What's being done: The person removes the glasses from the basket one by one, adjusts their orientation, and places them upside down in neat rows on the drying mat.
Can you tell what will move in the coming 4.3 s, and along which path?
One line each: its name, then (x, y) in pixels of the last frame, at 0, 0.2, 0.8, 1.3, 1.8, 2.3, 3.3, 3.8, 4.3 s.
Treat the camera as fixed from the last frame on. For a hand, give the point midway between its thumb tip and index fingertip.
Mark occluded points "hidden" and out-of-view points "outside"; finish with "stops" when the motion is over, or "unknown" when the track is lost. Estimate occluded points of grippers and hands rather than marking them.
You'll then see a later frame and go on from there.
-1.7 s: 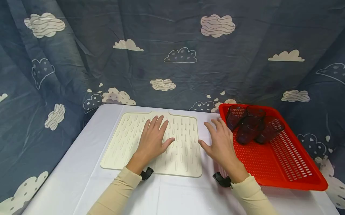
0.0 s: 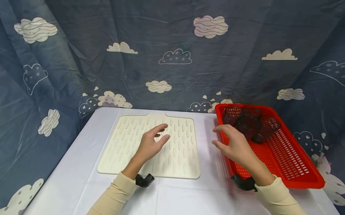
left hand: (173, 130) (175, 130) (180, 130) (182, 130) (188, 128) (196, 128) (194, 132) stops
right hand: (218, 137) (222, 135) (235, 132) (243, 128) (255, 124) (266, 123) (272, 114) (277, 115) (273, 120)

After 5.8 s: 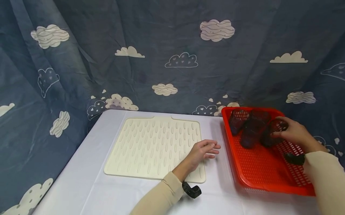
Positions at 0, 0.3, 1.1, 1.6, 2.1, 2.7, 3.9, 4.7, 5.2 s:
smoky blue translucent glass: (274, 133) (276, 132) (294, 123) (304, 116) (301, 104) (273, 106) (217, 118) (186, 137) (175, 145)
left hand: (221, 143) (219, 145) (220, 143) (216, 144) (211, 143) (193, 134) (174, 135) (163, 142) (162, 142)
right hand: (277, 125) (279, 125) (299, 116) (312, 107) (309, 95) (278, 99) (223, 114) (196, 132) (187, 140)

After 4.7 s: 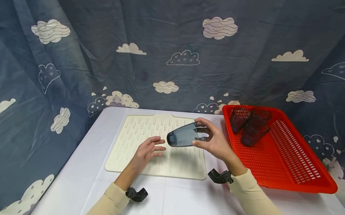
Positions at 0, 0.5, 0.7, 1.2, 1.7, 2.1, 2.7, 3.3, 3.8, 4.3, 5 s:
smoky blue translucent glass: (188, 135) (177, 143) (176, 143) (175, 144) (176, 143) (177, 141) (177, 136) (177, 134) (176, 128) (164, 122) (145, 115)
left hand: (164, 140) (163, 140) (164, 141) (171, 143) (172, 143) (172, 139) (172, 131) (173, 128) (174, 121) (166, 115) (148, 108)
right hand: (198, 130) (188, 138) (188, 138) (187, 139) (189, 140) (191, 139) (191, 137) (191, 138) (188, 134) (190, 136) (197, 133)

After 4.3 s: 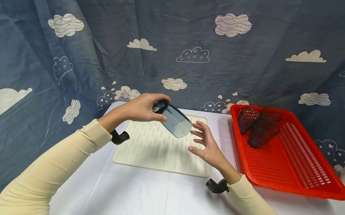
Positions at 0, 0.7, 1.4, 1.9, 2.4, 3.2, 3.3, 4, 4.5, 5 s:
smoky blue translucent glass: (172, 118) (153, 111) (142, 108) (138, 106) (137, 110) (139, 113) stops
left hand: (174, 111) (156, 104) (144, 101) (140, 100) (140, 102) (145, 105) stops
right hand: (197, 134) (204, 131) (206, 134) (201, 138) (199, 142) (199, 144) (199, 144) (200, 145) (200, 145) (203, 146)

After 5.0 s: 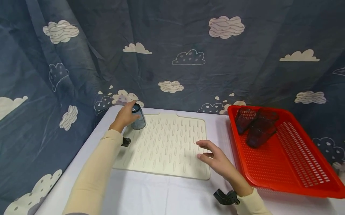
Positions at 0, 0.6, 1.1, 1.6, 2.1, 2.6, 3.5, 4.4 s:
left hand: (144, 108) (142, 110) (154, 115) (168, 126) (173, 131) (176, 132) (179, 132) (192, 132)
right hand: (201, 148) (208, 155) (215, 154) (225, 148) (239, 135) (258, 123) (265, 124) (268, 125)

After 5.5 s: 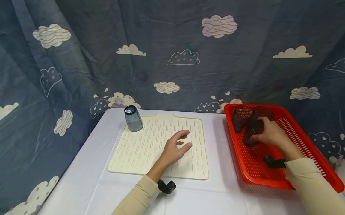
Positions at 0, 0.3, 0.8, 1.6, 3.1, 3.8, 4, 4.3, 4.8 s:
smoky blue translucent glass: (254, 132) (256, 133) (265, 130) (255, 122) (185, 130) (174, 139) (176, 140) (179, 142) (180, 142)
left hand: (195, 137) (195, 138) (195, 139) (192, 139) (168, 137) (172, 138) (174, 139) stops
right hand: (259, 128) (260, 129) (268, 125) (260, 121) (198, 126) (186, 135) (188, 136) (193, 138) (195, 137)

